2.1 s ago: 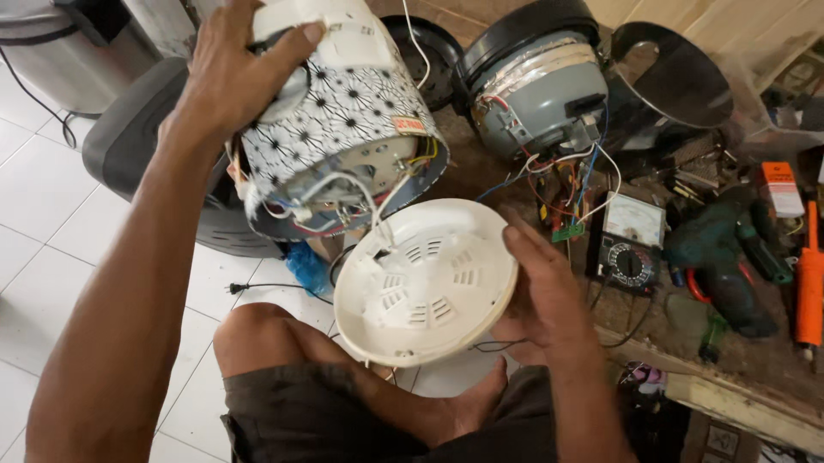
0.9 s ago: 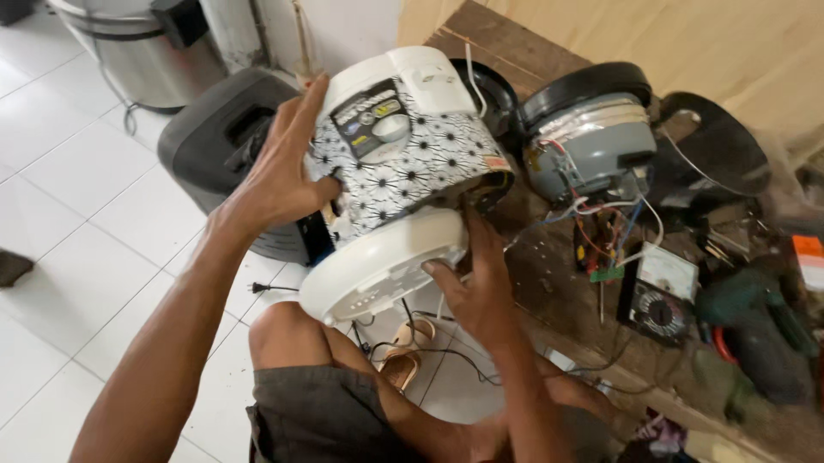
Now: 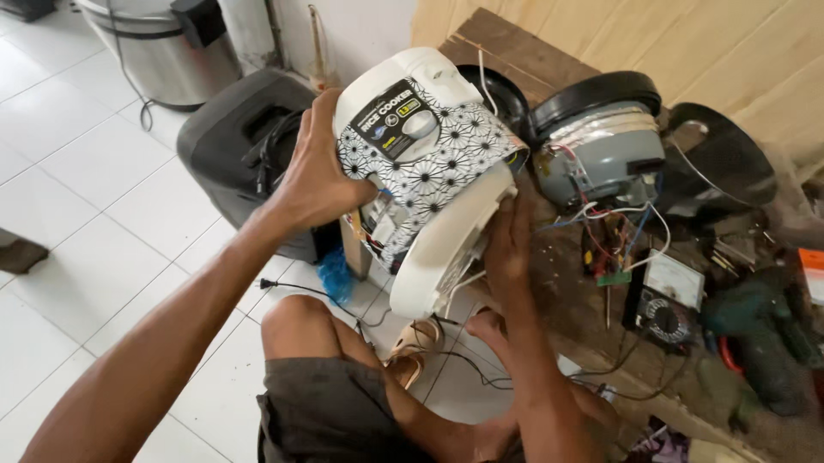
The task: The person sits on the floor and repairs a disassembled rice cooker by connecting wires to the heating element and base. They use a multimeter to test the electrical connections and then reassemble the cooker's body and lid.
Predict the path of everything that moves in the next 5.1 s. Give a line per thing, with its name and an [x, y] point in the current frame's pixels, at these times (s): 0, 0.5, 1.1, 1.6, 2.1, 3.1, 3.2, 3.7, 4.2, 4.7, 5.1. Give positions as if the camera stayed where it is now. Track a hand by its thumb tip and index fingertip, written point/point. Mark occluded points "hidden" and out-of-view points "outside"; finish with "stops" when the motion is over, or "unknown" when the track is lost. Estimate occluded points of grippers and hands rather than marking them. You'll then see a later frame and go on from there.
patterned white rice cooker body: [422, 152] [254, 283] [155, 317] [205, 315] [242, 326] [222, 303] stops
white round vented base cover: [451, 242] [312, 276] [127, 252] [205, 258] [240, 272] [175, 275] stops
left hand: [374, 193]/[353, 106] [220, 343]/[225, 311] [132, 379]/[138, 352] [188, 350]/[193, 327] [239, 330]/[254, 330] [273, 388]/[274, 368] [256, 361]/[261, 352] [373, 392]/[360, 339] [512, 267]/[507, 248] [514, 263]/[516, 268] [501, 229]/[495, 230]
right hand: [512, 208]/[520, 183] [293, 192]/[305, 192] [103, 259]/[110, 202] [492, 344]/[495, 331] [511, 418]/[528, 425] [575, 416]/[593, 412] outside outside [565, 461]/[574, 449] [578, 444]/[587, 434] [547, 287]/[554, 261]

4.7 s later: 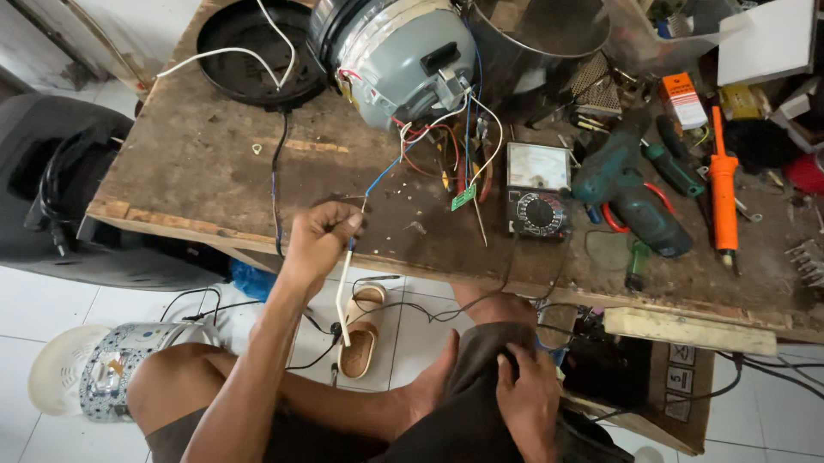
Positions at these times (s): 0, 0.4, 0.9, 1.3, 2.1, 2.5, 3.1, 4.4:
grey inner cooker unit with black rim and wires: [402, 58] [402, 58] [402, 58] [402, 58] [381, 58] [346, 66] [344, 76] [344, 76]
black power cord: [276, 206] [276, 206] [276, 206] [276, 206] [276, 206] [276, 206] [276, 206] [190, 278]
left hand: [362, 225]/[365, 229] [336, 194]/[333, 196] [348, 198]/[339, 193] [344, 94]/[309, 53] [327, 39]/outside [286, 56]/[256, 5] [282, 271]/[279, 266] [183, 255]/[198, 253]
right hand: [501, 365]/[510, 350] [389, 243]/[389, 211] [385, 236]/[387, 208] [369, 247]/[388, 205] [374, 245]/[394, 217] [386, 242]/[394, 222] [390, 237]/[395, 222] [262, 360]/[261, 329]

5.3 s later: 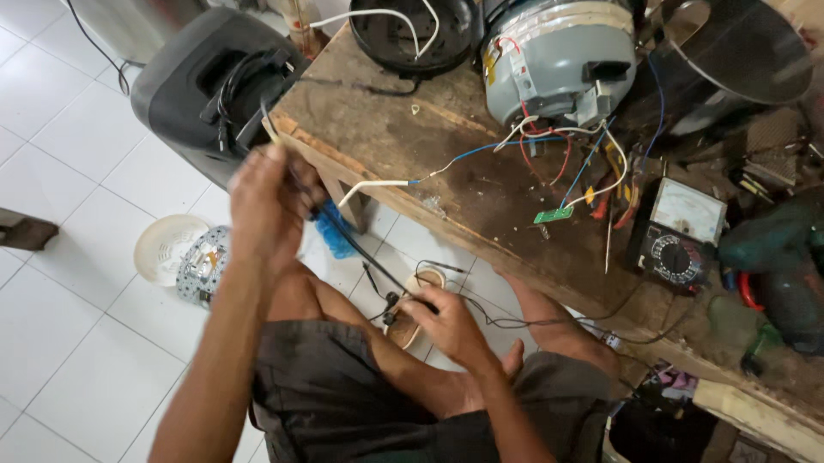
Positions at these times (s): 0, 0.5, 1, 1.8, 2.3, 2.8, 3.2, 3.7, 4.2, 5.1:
black round cooker base: [412, 28] [412, 28] [412, 28] [412, 28] [412, 28] [399, 60] [393, 86] [390, 122] [375, 124] [391, 154]
black power cord: [354, 244] [377, 255] [320, 260] [356, 270] [371, 226] [393, 206] [410, 278] stops
white wire sleeve: [371, 13] [371, 13] [371, 13] [371, 13] [371, 13] [371, 13] [371, 13] [371, 13] [371, 13] [363, 124]
white wire sleeve: [433, 23] [433, 23] [433, 23] [433, 23] [433, 23] [433, 23] [433, 23] [433, 23] [433, 23] [384, 111]
left hand: [277, 154]/[286, 163] [262, 140]/[273, 150] [279, 190]/[298, 191] [345, 272]/[350, 268] [366, 155]/[362, 146] [397, 213]/[391, 225] [397, 181]/[399, 140] [404, 206]/[406, 181] [405, 219]/[404, 190] [420, 156]/[410, 147]
right hand: [403, 307]/[409, 312] [509, 324]/[512, 334] [469, 352]/[464, 345] [465, 355]/[464, 358] [464, 353]/[465, 357] [466, 348]/[467, 352] [454, 324]/[451, 317] [461, 289]/[458, 274] [423, 208]/[436, 197] [431, 207]/[436, 213]

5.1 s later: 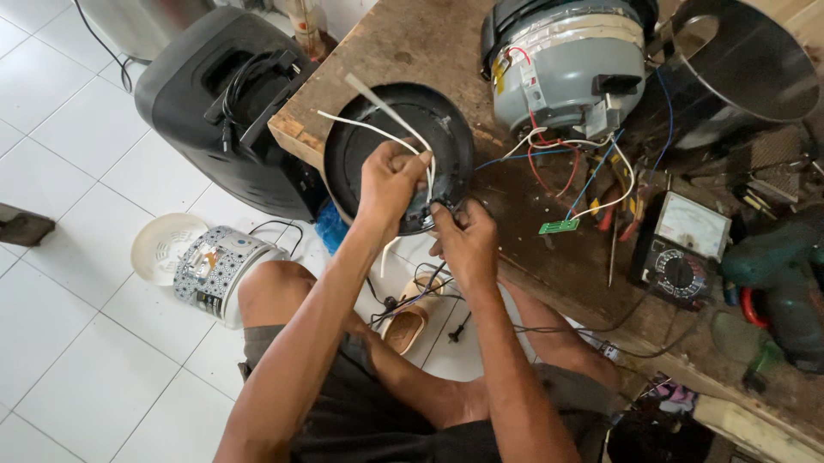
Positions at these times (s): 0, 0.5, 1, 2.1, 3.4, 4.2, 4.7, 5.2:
black round cooker base: [398, 158] [404, 173] [437, 242] [369, 275] [364, 274] [380, 330] [383, 339] [396, 328]
black power cord: [409, 298] [409, 298] [409, 298] [451, 288] [464, 289] [467, 238] [465, 234] [476, 227]
white wire sleeve: [371, 127] [358, 90] [285, 28] [407, 115] stops
white wire sleeve: [393, 116] [365, 85] [294, 29] [420, 117] stops
left hand: [428, 161]/[417, 152] [393, 128]/[408, 134] outside [384, 282]/[388, 284] [381, 298]/[371, 272] [319, 274]/[328, 211] [303, 278]/[342, 224] [306, 250]/[351, 220]
right hand: [437, 213]/[441, 219] [442, 231]/[445, 229] [480, 298]/[475, 299] [445, 280]/[433, 260] [385, 312]/[409, 260] [446, 266]/[436, 261] [459, 266]/[447, 256] [501, 241]/[490, 253]

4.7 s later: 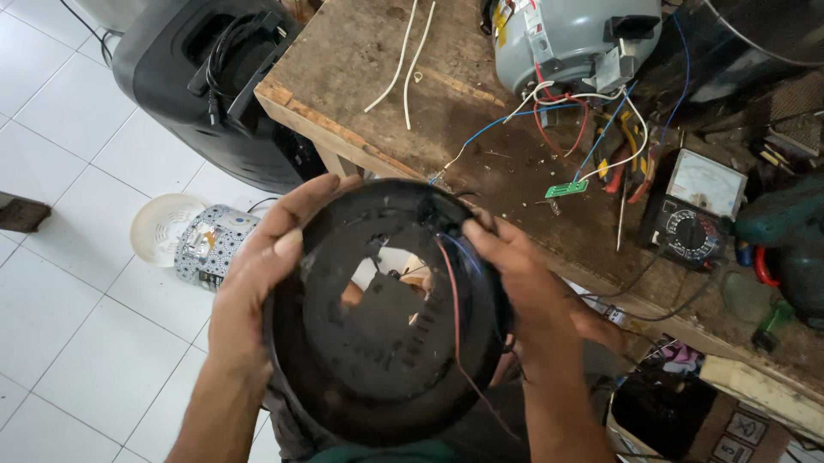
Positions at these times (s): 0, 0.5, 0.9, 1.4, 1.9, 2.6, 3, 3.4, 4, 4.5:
black round cooker base: [388, 311] [401, 300] [396, 301] [394, 296] [396, 298] [404, 294] [407, 296] [417, 287] [402, 277] [402, 285]
black power cord: [470, 201] [482, 192] [492, 193] [497, 200] [498, 201] [495, 191] [497, 192] [490, 241] [454, 314] [470, 283]
left hand: [298, 248]/[339, 192] [302, 221]/[349, 189] [295, 250]/[341, 193] [292, 277]/[335, 205] [304, 295]/[346, 214] [331, 264]/[360, 214] [335, 249]/[367, 213] [378, 279]/[382, 239] [362, 272]/[376, 264] [374, 278]/[375, 270]
right hand: [465, 234]/[452, 224] [509, 206]/[497, 220] [498, 233]/[474, 222] [493, 259]/[474, 217] [483, 251]/[473, 225] [479, 212]/[470, 216] [464, 207]/[465, 221] [452, 251]/[454, 253] [432, 310]/[425, 293] [454, 290]/[449, 290]

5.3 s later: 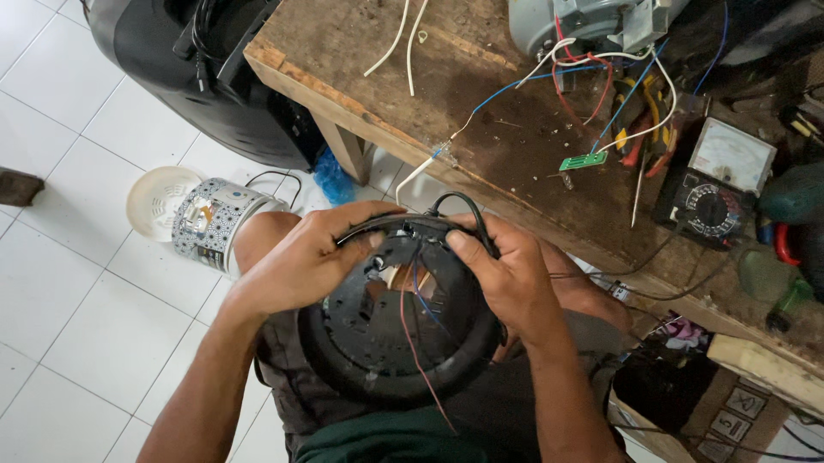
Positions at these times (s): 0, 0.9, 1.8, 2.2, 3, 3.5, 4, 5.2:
black round cooker base: [400, 313] [406, 333] [432, 390] [380, 362] [335, 386] [352, 385] [361, 364] [352, 378]
black power cord: [461, 198] [463, 203] [509, 358] [379, 370] stops
thin metal rod tool: [637, 198] [637, 198] [637, 198] [637, 198] [638, 203] [509, 289] [520, 255] outside
black multimeter test leads: [612, 277] [612, 277] [612, 277] [612, 277] [612, 277] [612, 277] [598, 299] outside
left hand: [378, 238]/[410, 214] [386, 256]/[414, 232] [421, 346]/[430, 318] [349, 322]/[357, 305] [292, 344]/[296, 325] [321, 331]/[334, 310] [326, 320]/[336, 302] [325, 321]/[332, 314]
right hand: [451, 234]/[442, 227] [451, 241]/[442, 238] [449, 372]/[468, 357] [606, 315]/[605, 286] [620, 253]/[604, 239] [516, 314]/[507, 294] [507, 273]/[502, 287] [809, 370]/outside

